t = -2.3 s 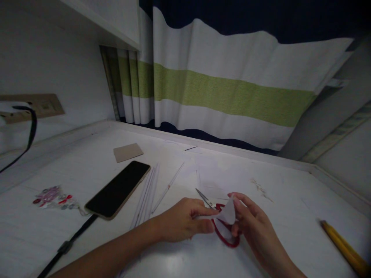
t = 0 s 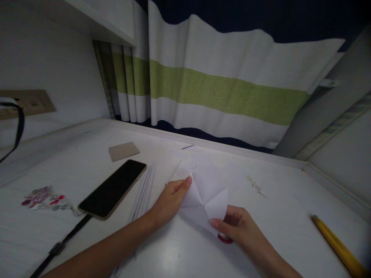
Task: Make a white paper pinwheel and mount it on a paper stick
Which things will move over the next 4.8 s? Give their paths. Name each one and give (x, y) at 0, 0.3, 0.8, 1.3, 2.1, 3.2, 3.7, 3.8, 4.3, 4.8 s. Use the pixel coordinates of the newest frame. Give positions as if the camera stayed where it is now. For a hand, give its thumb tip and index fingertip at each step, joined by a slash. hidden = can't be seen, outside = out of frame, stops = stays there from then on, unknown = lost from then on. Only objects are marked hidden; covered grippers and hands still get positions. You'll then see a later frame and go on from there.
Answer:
creased white paper square: (204, 204) (205, 213) (203, 210) (201, 207) (209, 194) (209, 192) (208, 194) (208, 195) (199, 179) (187, 166)
red-handled scissors: (223, 236) (223, 236) (223, 236) (223, 236) (223, 236) (223, 236) (223, 236) (223, 236) (223, 236) (217, 213)
left hand: (192, 177)/(192, 198) (196, 187)/(188, 205) (196, 184)/(186, 201) (194, 185)/(184, 192) (202, 189)/(201, 203) (192, 178)/(196, 208) (210, 207)/(207, 231) (212, 214)/(205, 240) (207, 203)/(208, 228) (198, 184)/(205, 207)
right hand: (211, 221)/(211, 222) (221, 206)/(220, 216) (222, 206)/(224, 222) (223, 204)/(223, 221) (229, 194)/(228, 209) (230, 194)/(230, 212) (229, 194)/(229, 210) (229, 194)/(229, 210) (229, 195)/(219, 199) (217, 215)/(215, 207)

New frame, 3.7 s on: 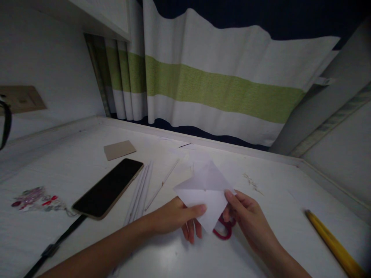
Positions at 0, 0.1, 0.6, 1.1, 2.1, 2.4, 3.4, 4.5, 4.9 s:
creased white paper square: (205, 192) (205, 192) (195, 178) (184, 164) (175, 161) (176, 160) (179, 162) stops
red-handled scissors: (221, 222) (221, 222) (221, 222) (214, 211) (224, 216) (224, 220) stops
left hand: (207, 205)/(204, 228) (209, 212)/(202, 237) (203, 201)/(205, 226) (194, 182)/(202, 204) (190, 180)/(199, 196) (190, 182)/(200, 198) (192, 185)/(200, 206) stops
right hand: (225, 192)/(226, 208) (226, 192)/(225, 207) (225, 192)/(216, 196) (214, 212)/(212, 205) (217, 225)/(205, 215) (217, 230)/(203, 218) (226, 225)/(215, 234) (224, 224)/(214, 231) (223, 224)/(213, 232)

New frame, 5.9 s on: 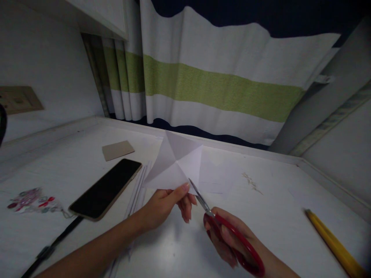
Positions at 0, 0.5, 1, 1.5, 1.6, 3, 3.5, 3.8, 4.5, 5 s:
creased white paper square: (176, 161) (179, 165) (182, 170) (182, 170) (182, 170) (180, 170) (185, 175) stops
left hand: (190, 183)/(195, 209) (192, 188)/(197, 213) (198, 194)/(196, 230) (197, 193)/(198, 226) (197, 193)/(198, 227) (187, 184)/(191, 212) (191, 190)/(187, 227) (191, 191)/(186, 233) stops
right hand: (220, 231)/(210, 234) (226, 237)/(206, 238) (223, 233)/(204, 236) (218, 233)/(205, 237) (217, 231)/(205, 236) (211, 228)/(207, 235) (222, 234)/(206, 239) (220, 233)/(205, 238) (214, 228)/(205, 240) (214, 230)/(207, 239)

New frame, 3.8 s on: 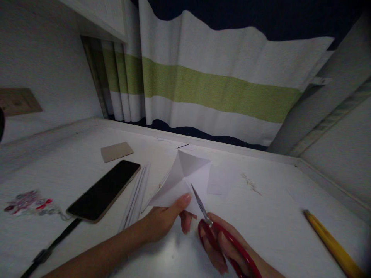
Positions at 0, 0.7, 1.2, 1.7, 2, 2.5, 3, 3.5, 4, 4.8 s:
right hand: (217, 234)/(203, 239) (211, 230)/(203, 241) (211, 231)/(205, 241) (211, 232)/(205, 243) (211, 229)/(205, 239) (213, 229)/(207, 239) (210, 234)/(205, 240) (209, 230)/(200, 240) (211, 232)/(199, 242) (209, 233)/(207, 241)

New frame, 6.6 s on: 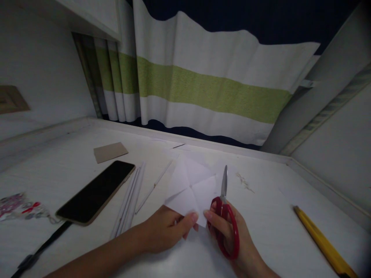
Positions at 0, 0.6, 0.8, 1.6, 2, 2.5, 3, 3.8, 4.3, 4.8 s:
creased white paper square: (191, 188) (165, 162) (163, 161) (173, 168) (173, 168) (173, 167) (173, 167) (173, 169) stops
red-handled scissors: (223, 208) (209, 227) (205, 231) stops
left hand: (195, 212)/(189, 242) (176, 183)/(181, 206) (174, 183)/(179, 205) (180, 191)/(177, 223) (180, 192)/(177, 222) (179, 191)/(179, 221) (179, 190)/(179, 221) (183, 194)/(179, 224) (183, 194)/(179, 226) (182, 196)/(178, 229)
right hand: (205, 210)/(213, 213) (207, 231)/(197, 232) (200, 235)/(190, 236) (200, 237)/(198, 245) (201, 237)/(200, 244) (203, 235)/(198, 248) (200, 239)/(197, 249) (203, 239)/(196, 245) (200, 241)/(201, 249) (202, 240)/(199, 249)

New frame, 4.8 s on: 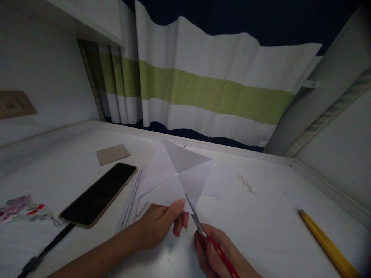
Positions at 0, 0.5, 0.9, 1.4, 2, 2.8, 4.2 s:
creased white paper square: (177, 174) (178, 175) (177, 176) (178, 178) (181, 181) (182, 183) (189, 193)
left hand: (184, 199)/(180, 233) (185, 200)/(181, 234) (184, 199)/(181, 233) (185, 204)/(178, 238) (188, 207)/(179, 242) (190, 210)/(180, 245) (193, 220)/(180, 258)
right hand: (205, 244)/(201, 253) (202, 246)/(203, 254) (206, 247)/(202, 252) (212, 259)/(189, 244) (217, 260)/(187, 254) (213, 257)/(193, 260) unknown

